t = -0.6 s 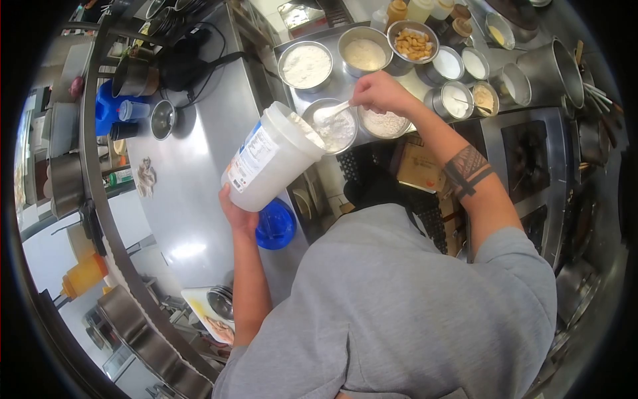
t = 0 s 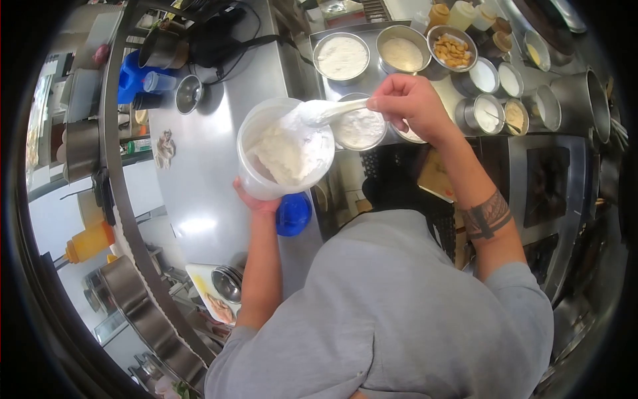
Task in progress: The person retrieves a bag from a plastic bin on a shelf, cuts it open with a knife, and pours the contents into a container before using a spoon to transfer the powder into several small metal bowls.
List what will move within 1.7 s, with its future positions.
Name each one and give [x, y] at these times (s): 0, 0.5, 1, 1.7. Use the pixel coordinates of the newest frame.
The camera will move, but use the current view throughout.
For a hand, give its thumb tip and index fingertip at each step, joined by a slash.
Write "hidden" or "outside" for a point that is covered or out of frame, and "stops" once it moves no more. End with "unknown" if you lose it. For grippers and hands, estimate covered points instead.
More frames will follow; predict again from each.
translucent plastic tub of white powder: [283, 149] [283, 135] [287, 133] [243, 192]
white plastic spoon: [334, 109] [304, 137] [318, 122] [414, 126]
left hand: [234, 175]/[259, 148] [237, 167]/[257, 138] [235, 168]/[256, 142] [219, 219]/[236, 186]
right hand: [370, 101]/[378, 104] [342, 123]/[352, 121] [350, 112]/[358, 109] [425, 131]/[428, 120]

